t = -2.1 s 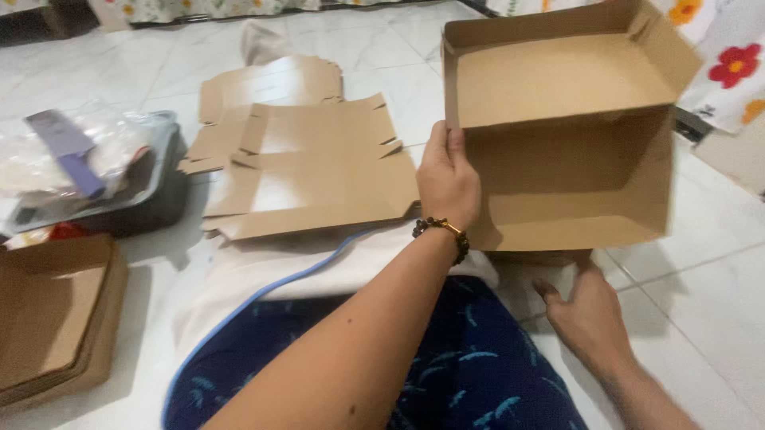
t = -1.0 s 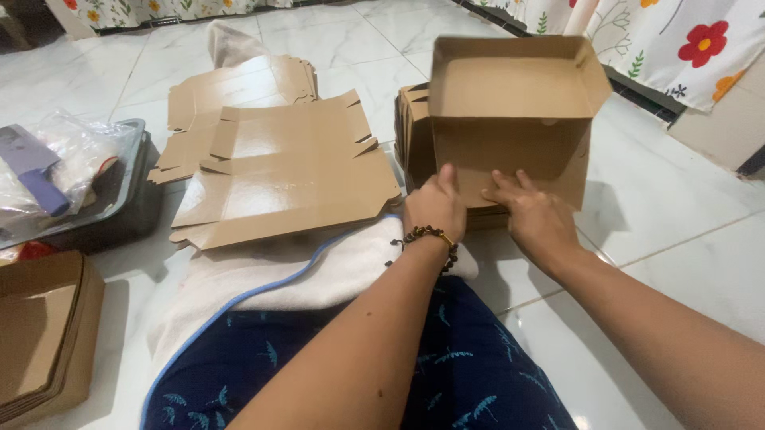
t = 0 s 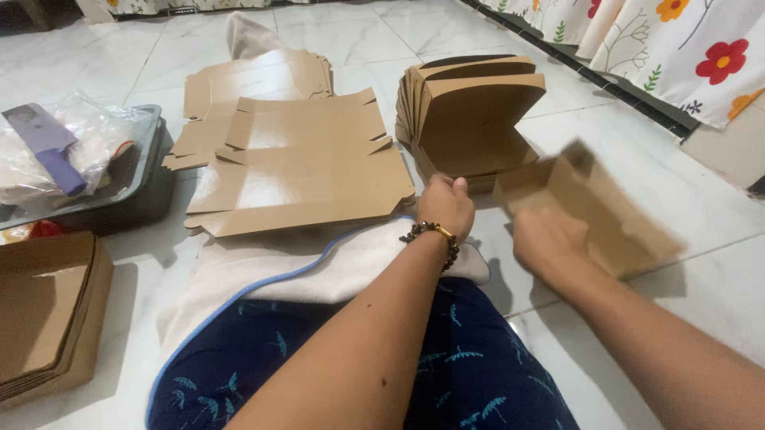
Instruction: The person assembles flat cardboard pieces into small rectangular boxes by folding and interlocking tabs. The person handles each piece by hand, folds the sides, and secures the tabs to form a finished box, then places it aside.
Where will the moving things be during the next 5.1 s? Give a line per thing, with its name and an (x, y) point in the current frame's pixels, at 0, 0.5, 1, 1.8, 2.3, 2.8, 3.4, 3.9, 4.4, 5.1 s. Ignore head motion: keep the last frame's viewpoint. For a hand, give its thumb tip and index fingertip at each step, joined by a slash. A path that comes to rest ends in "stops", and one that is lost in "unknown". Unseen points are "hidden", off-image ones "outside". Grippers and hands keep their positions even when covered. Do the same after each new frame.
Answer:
assembled brown cardboard clamshell box: (586, 213) (558, 229) (524, 199) (514, 212) stops
brown die-cut cardboard box blank: (301, 161) (301, 161) (301, 161) (323, 168) (315, 168) (311, 170) (311, 172) (303, 168) (302, 155) (307, 169)
left hand: (460, 181)/(452, 187) (458, 184)/(452, 188) (461, 193)/(455, 193) (256, 201)/(203, 189) (255, 223)/(203, 204) (304, 235)/(292, 228) (299, 228)/(291, 228) (393, 206)/(378, 209) (337, 140)/(352, 161) (342, 159)/(336, 168)
right hand: (520, 230)/(523, 228) (504, 281)/(486, 212) (490, 254)/(484, 248) (389, 197)/(415, 168) (398, 201)/(443, 166) (409, 188)/(433, 178) (381, 199)/(414, 164) (396, 178)/(426, 142) (375, 161)/(380, 135) (378, 168)/(357, 163)

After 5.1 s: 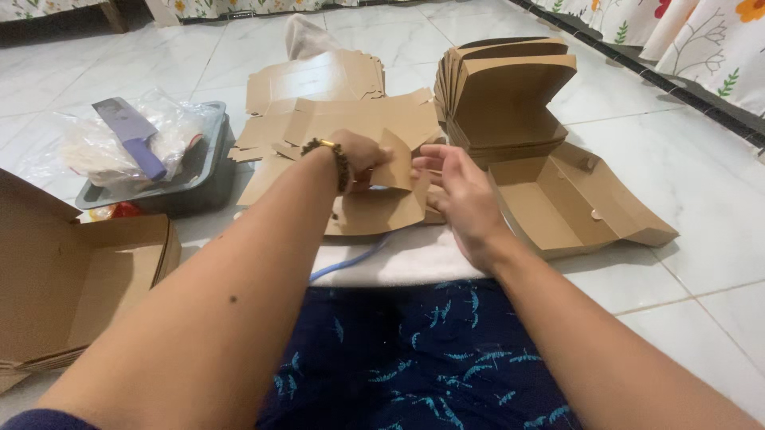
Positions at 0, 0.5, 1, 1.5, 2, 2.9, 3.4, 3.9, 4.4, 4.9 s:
brown die-cut cardboard box blank: (359, 161) (350, 105) (337, 109) (354, 107) (349, 116) (366, 79) (333, 79) (336, 70) (300, 63) (360, 104)
left hand: (392, 153)/(385, 161) (388, 143)/(381, 146) (378, 158)/(368, 163) (390, 147)/(380, 148) (372, 151)/(367, 154) (392, 120)/(385, 129) (385, 129)/(368, 129) (394, 132)/(384, 138) (340, 128)/(330, 90) (375, 163)/(373, 142)
right hand: (435, 159)/(412, 155) (407, 161)/(413, 173) (389, 173)/(404, 183) (399, 163)/(410, 164) (393, 174)/(412, 176) (429, 145)/(408, 150) (424, 133)/(409, 167) (441, 122)/(411, 165) (394, 135)/(405, 176) (401, 141)/(420, 128)

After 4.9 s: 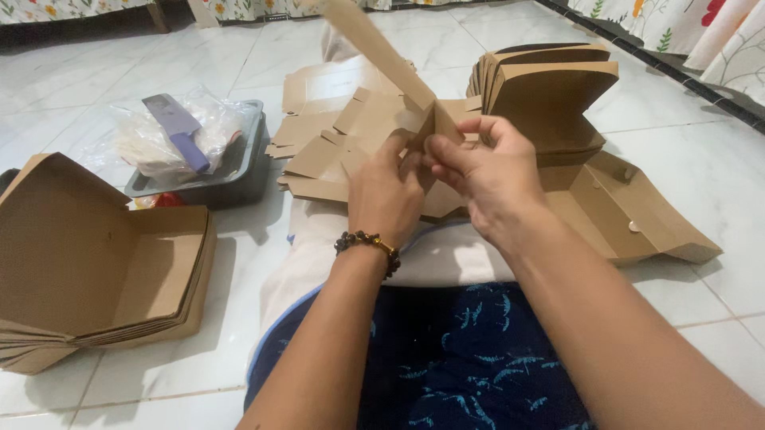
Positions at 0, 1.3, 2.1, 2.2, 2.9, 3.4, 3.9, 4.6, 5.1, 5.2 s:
brown die-cut cardboard box blank: (400, 102) (397, 112) (372, 118) (383, 110) (384, 115) (412, 112) (359, 152) (347, 142) (353, 163) (347, 165)
left hand: (412, 160)/(410, 140) (401, 147)/(397, 142) (416, 176)/(404, 161) (413, 166)/(405, 154) (401, 176)/(380, 141) (300, 177)/(304, 176) (418, 86)/(417, 120) (372, 101)/(379, 110) (369, 127)/(360, 95) (363, 128)/(357, 97)
right hand: (439, 139)/(458, 127) (429, 158)/(435, 154) (426, 180)/(422, 192) (421, 179)/(417, 185) (437, 176)/(440, 193) (486, 131)/(463, 161) (372, 178)/(404, 120) (386, 166)/(404, 130) (405, 171)/(396, 126) (403, 182)/(393, 128)

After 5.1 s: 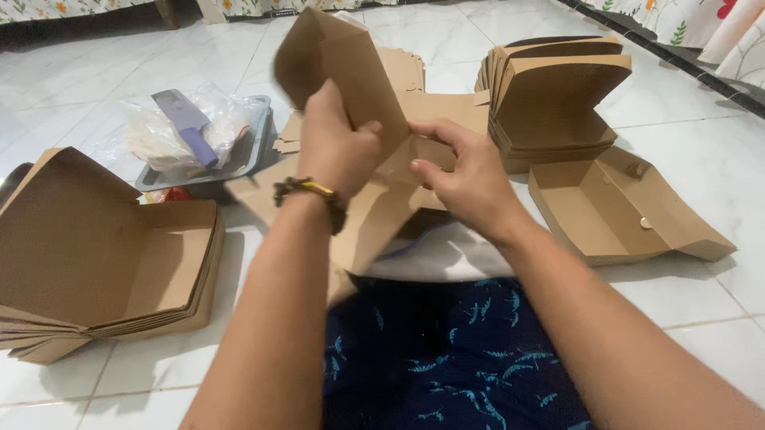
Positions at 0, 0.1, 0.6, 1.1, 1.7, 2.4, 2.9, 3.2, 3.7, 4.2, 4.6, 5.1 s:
brown die-cut cardboard box blank: (359, 155) (353, 157) (352, 124) (369, 120) (380, 103) (377, 111) (363, 111) (288, 117) (324, 139) (329, 159) (332, 169) (340, 166)
left hand: (376, 119)/(367, 87) (369, 120)/(364, 89) (376, 132)/(367, 101) (397, 140)/(397, 121) (401, 111)/(397, 114) (397, 119)/(405, 121) (383, 96)/(369, 71) (379, 140)/(387, 100) (406, 195)/(424, 189) (381, 163)/(378, 160) (394, 157)/(388, 161) (402, 160)/(394, 160)
right hand: (411, 164)/(403, 118) (409, 174)/(400, 120) (397, 149)/(402, 145) (410, 128)/(430, 135) (425, 118)/(431, 114) (452, 113)/(435, 169) (425, 118)/(418, 168) (431, 85)/(414, 121) (455, 174)/(437, 180) (462, 122)/(430, 125) (403, 158)/(418, 121) (419, 149)/(448, 131)

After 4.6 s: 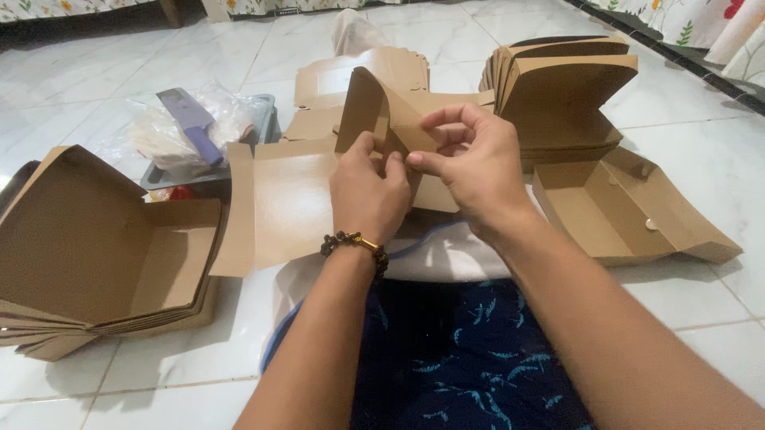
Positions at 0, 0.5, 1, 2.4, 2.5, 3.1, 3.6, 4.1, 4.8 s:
brown die-cut cardboard box blank: (335, 167) (342, 164) (345, 163) (335, 169) (333, 168) (350, 159) (386, 135) (405, 134) (392, 118)
left hand: (397, 155)/(391, 159) (405, 158)/(397, 158) (392, 163)/(389, 138) (394, 167)/(405, 155) (399, 169)/(410, 155) (392, 228)/(392, 196) (366, 193)/(358, 189) (438, 194)/(411, 161) (413, 199)/(412, 194)
right hand: (406, 156)/(421, 119) (422, 147)/(452, 129) (423, 148)/(428, 144) (415, 153)/(412, 147) (416, 155)/(412, 149) (446, 123)/(446, 120) (474, 119)/(495, 90) (441, 153)/(422, 168) (444, 173)/(436, 176)

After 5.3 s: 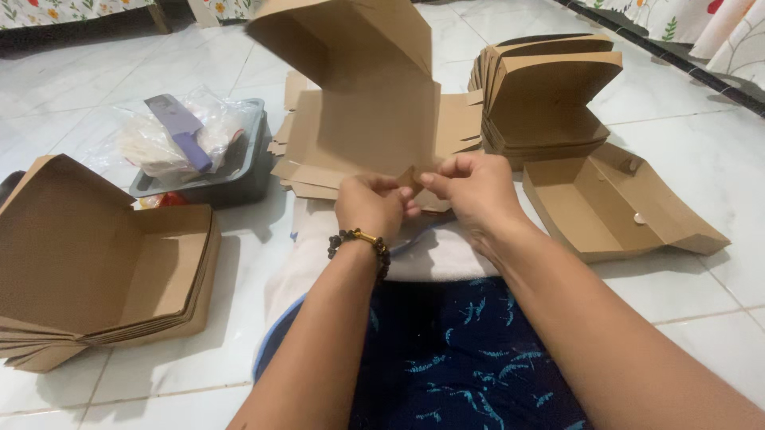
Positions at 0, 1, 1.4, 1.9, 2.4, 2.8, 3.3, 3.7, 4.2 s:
brown die-cut cardboard box blank: (365, 96) (360, 94) (368, 100) (372, 102) (363, 118) (362, 132) (378, 138) (396, 143) (409, 122)
left hand: (405, 189)/(403, 188) (407, 176)/(412, 178) (418, 186)/(417, 188) (429, 189)/(428, 188) (424, 184)/(419, 179) (429, 186)/(418, 187) (433, 198)/(432, 198) (437, 226)/(424, 215) (336, 180)/(340, 178)
right hand: (422, 175)/(430, 179) (431, 182)/(430, 179) (428, 197)/(433, 195) (425, 196)/(444, 159) (442, 194)/(442, 165) (443, 176)/(429, 176) (443, 149)/(433, 185) (435, 167)/(448, 191) (506, 112)/(468, 141)

